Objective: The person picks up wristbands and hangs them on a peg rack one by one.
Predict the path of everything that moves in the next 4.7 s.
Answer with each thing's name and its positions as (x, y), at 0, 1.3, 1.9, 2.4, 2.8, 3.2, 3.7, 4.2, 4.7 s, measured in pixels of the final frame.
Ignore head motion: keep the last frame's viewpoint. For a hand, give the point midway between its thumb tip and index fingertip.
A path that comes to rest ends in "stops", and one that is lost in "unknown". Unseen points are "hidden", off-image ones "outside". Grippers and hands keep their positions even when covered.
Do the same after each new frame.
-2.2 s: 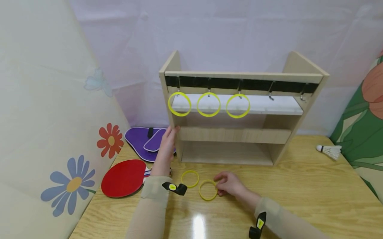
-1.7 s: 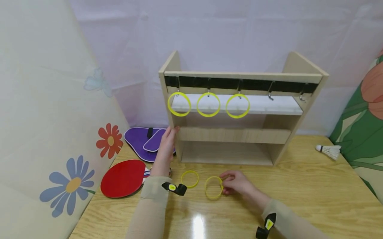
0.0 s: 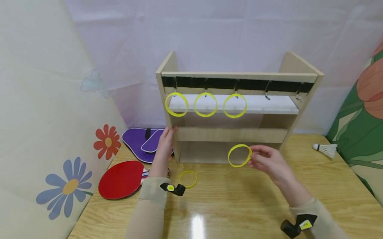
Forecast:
yellow silicone wristband: (239, 155) (266, 114) (268, 104) (265, 106) stops
right hand: (236, 153) (263, 116) (263, 109) (259, 110) (256, 111) (256, 113) (242, 132) (218, 147) (202, 160)

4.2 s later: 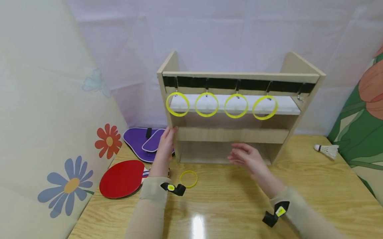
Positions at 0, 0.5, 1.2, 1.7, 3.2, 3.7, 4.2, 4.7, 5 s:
yellow silicone wristband: (189, 179) (189, 179) (189, 179) (189, 179) (192, 177) (202, 173) (215, 168) (225, 161) (233, 155)
right hand: (219, 148) (203, 160) (188, 172) (185, 174) (188, 174) (198, 171) (210, 166) (221, 160) (229, 156)

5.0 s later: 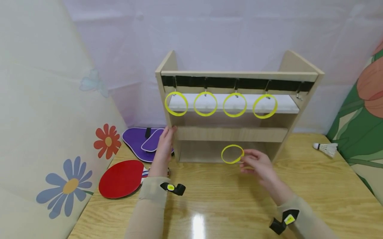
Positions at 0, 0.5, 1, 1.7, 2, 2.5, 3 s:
yellow silicone wristband: (233, 154) (254, 143) (274, 130) (298, 108) (297, 105) (295, 107) (294, 109)
right hand: (228, 155) (249, 147) (268, 133) (290, 116) (289, 113) (287, 112) (284, 115)

